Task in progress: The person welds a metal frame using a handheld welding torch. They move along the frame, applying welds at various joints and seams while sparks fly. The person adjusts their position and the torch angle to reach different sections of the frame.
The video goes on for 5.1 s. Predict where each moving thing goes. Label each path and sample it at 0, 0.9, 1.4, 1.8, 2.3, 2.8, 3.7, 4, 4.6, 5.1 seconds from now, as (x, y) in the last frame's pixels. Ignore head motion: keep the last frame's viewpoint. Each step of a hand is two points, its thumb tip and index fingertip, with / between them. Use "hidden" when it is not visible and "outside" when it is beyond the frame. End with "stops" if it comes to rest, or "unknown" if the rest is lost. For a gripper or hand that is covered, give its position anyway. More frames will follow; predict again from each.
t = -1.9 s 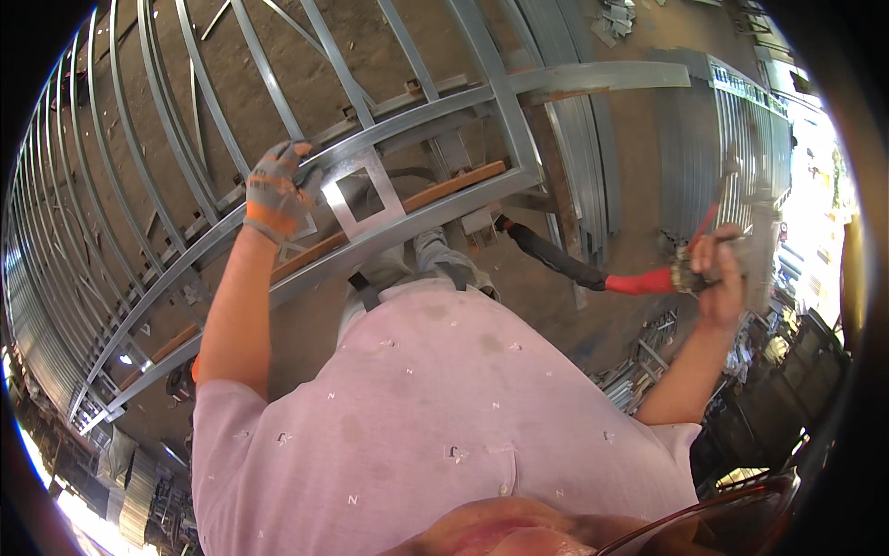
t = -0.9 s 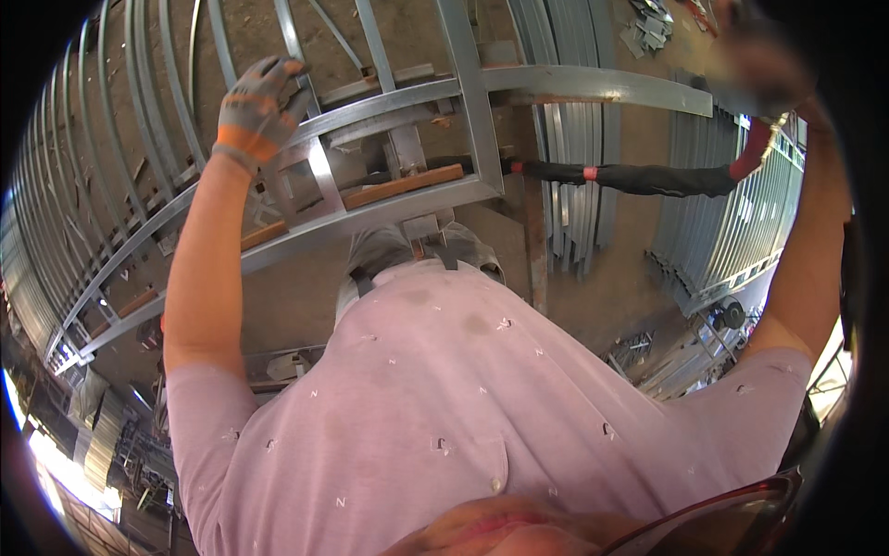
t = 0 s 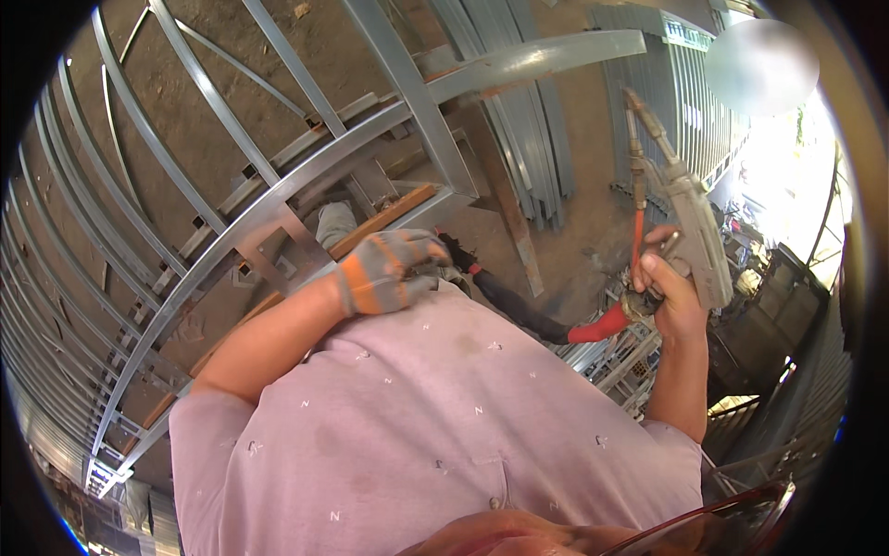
gray handheld welding torch: (694, 229) (558, 191) (463, 177) (435, 150) (436, 146) (430, 148) stops
black sleeved torch cable with red tape: (520, 309) (560, 354) (474, 427) (465, 430) (457, 421) stops
left hand: (428, 279)/(442, 256) (400, 323)/(399, 306) (410, 401)/(423, 376) (401, 403)/(417, 377) (398, 397)/(413, 368) stops

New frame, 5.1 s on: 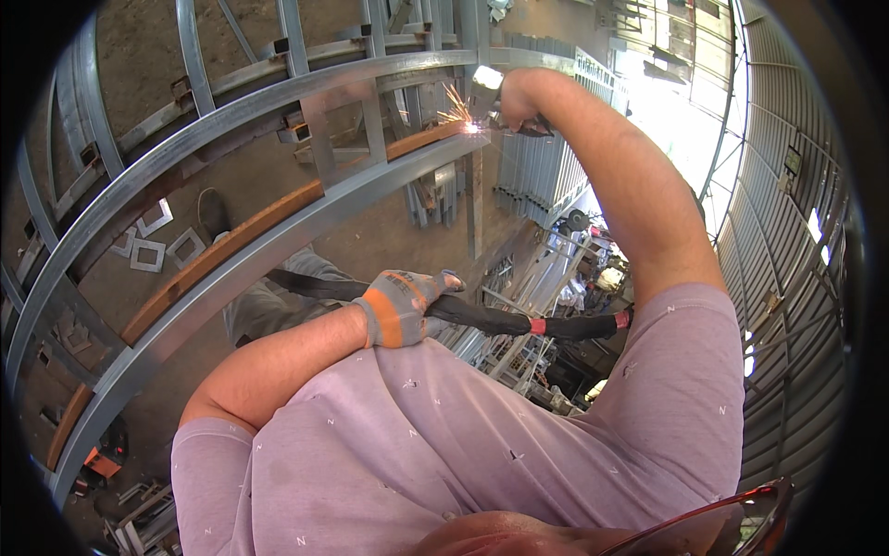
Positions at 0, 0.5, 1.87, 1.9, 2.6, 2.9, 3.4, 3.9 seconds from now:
gray handheld welding torch: (485, 92) (486, 92) (600, 160) (602, 159) (627, 74) (592, 24) (523, 11) (502, 18)
black sleeved torch cable with red tape: (520, 324) (520, 327) (512, 336) (512, 332) (538, 212) (545, 184) (565, 120) (550, 116)
left hand: (441, 325)/(458, 284) (441, 327)/(457, 285) (421, 300)/(429, 274) (421, 297)/(429, 271) (458, 226)/(458, 194) (475, 206)/(462, 185) (454, 80)/(459, 69) outside
right hand: (514, 127)/(523, 126) (518, 128)/(524, 126) (594, 198)/(596, 186) (595, 197)/(596, 183) (623, 111)/(618, 89) (598, 66)/(587, 44) (556, 47)/(528, 25) (543, 50)/(509, 32)

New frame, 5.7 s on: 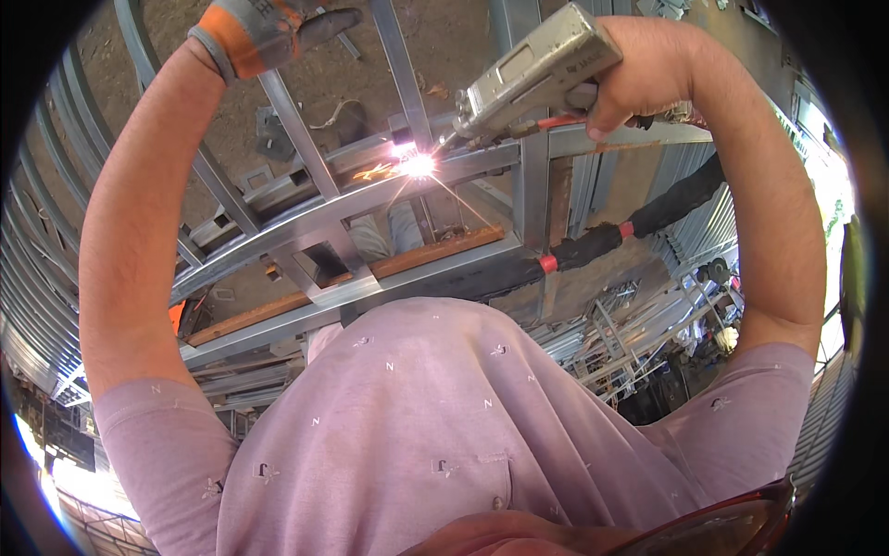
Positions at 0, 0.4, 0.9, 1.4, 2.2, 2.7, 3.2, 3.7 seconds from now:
gray handheld welding torch: (538, 72) (544, 71) (552, 74) (559, 74) (565, 55) (448, 68) (425, 82) (420, 82)
black sleeved torch cable with red tape: (585, 247) (585, 245) (585, 243) (585, 243) (582, 255) (552, 256) (545, 252) (539, 251)
left hand: (363, 14)/outside (372, 15)/outside (366, 7)/outside (362, 11)/outside (227, 86)/(255, 20) (245, 78)/(276, 22) (244, 90)/(274, 23) unknown
right hand: (606, 135)/(558, 88) (604, 151)/(518, 108) (618, 134)/(572, 84) (624, 133)/(580, 85) (621, 133)/(567, 70) (507, 132)/(464, 89) (477, 138)/(446, 101) (479, 148)/(432, 101)

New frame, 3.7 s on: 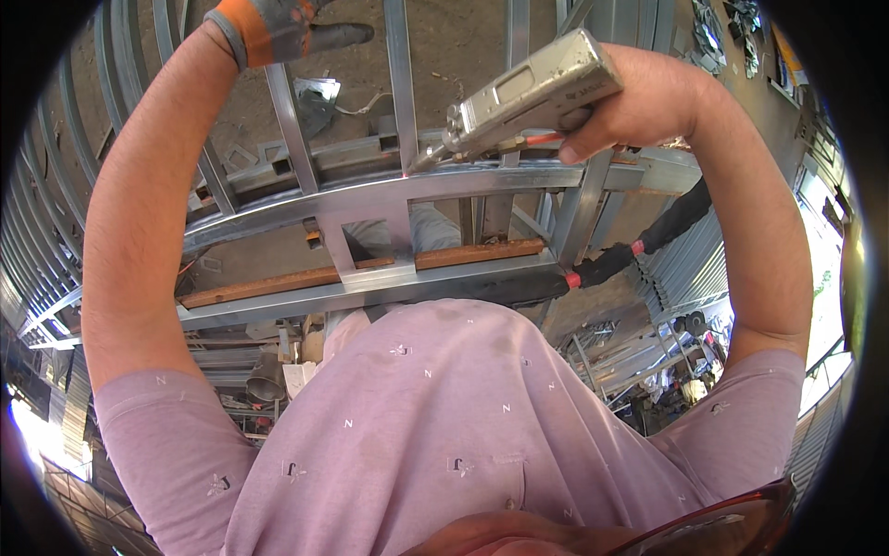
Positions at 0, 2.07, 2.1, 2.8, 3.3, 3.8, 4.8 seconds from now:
gray handheld welding torch: (535, 92) (567, 91) (571, 90) (545, 98) (547, 101) (550, 103) (509, 83)
black sleeved torch cable with red tape: (604, 265) (603, 269) (603, 269) (598, 268) (595, 268) (595, 268) (579, 279)
right hand: (575, 165)/(535, 112) (609, 162)/(567, 108) (609, 162)/(567, 108) (589, 167)/(550, 113) (586, 168)/(548, 115) (588, 170)/(548, 118) (525, 167)/(499, 101)

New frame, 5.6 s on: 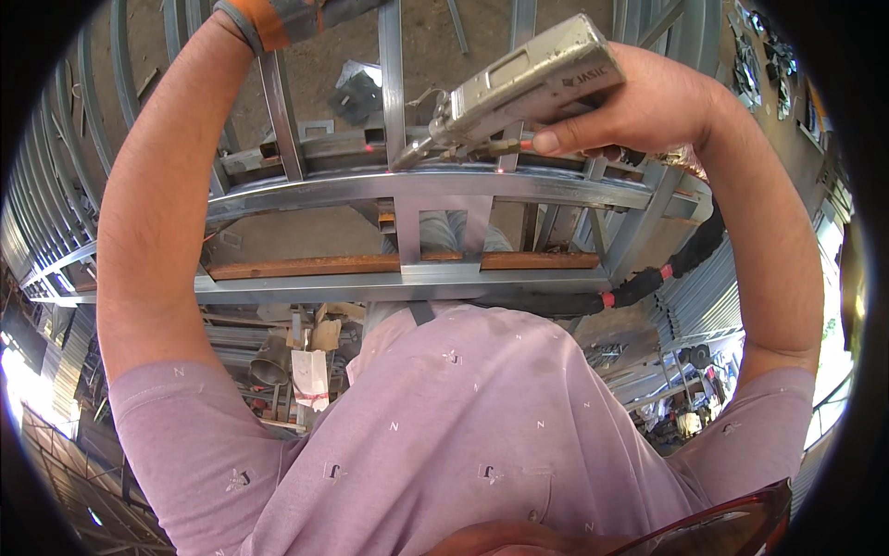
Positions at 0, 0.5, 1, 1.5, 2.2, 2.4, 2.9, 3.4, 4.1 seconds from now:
gray handheld welding torch: (532, 81) (527, 79) (528, 80) (535, 80) (549, 81) (553, 82) (488, 51) (386, 69) (394, 72)
black sleeved torch cable with red tape: (636, 288) (637, 287) (633, 299) (634, 297) (634, 299) (635, 299) (624, 309) (586, 300) (576, 305)
left hand: (371, 4)/outside outside outside outside (375, 1)/outside (373, 1)/outside (252, 29)/outside (260, 30)/outside (269, 24)/outside
right hand: (539, 153)/(524, 109) (535, 158)/(532, 126) (543, 166)/(532, 123) (561, 166)/(544, 117) (571, 167)/(549, 112) (576, 164)/(557, 109) (510, 139)/(506, 86) (396, 150)/(402, 111) (399, 157)/(407, 110)

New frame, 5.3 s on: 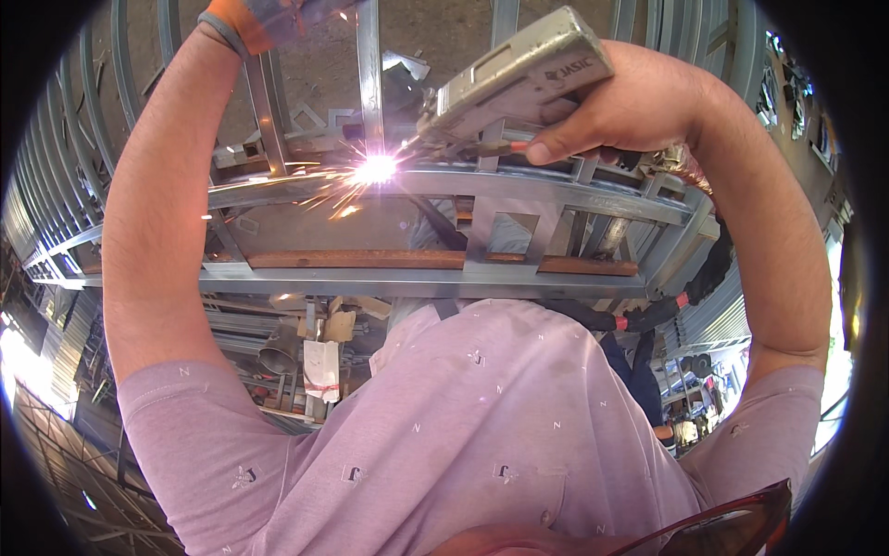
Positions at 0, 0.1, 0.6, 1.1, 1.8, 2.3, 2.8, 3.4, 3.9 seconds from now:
gray handheld welding torch: (520, 76) (523, 76) (537, 74) (576, 28) (386, 63) (376, 63) (380, 65) (384, 66) (399, 62)
black sleeved torch cable with red tape: (651, 314) (650, 315) (642, 328) (591, 353) (499, 350) (494, 339) (498, 338) stops
left hand: outside outside outside (360, 1)/outside (256, 21)/outside (256, 19)/outside (260, 13)/outside stops
right hand: (531, 163)/(517, 116) (534, 162)/(523, 118) (552, 156)/(541, 116) (588, 128)/(590, 91) (395, 155)/(415, 114) (384, 155)/(411, 111) (390, 160)/(407, 105) (401, 162)/(413, 108) (418, 158)/(422, 101)

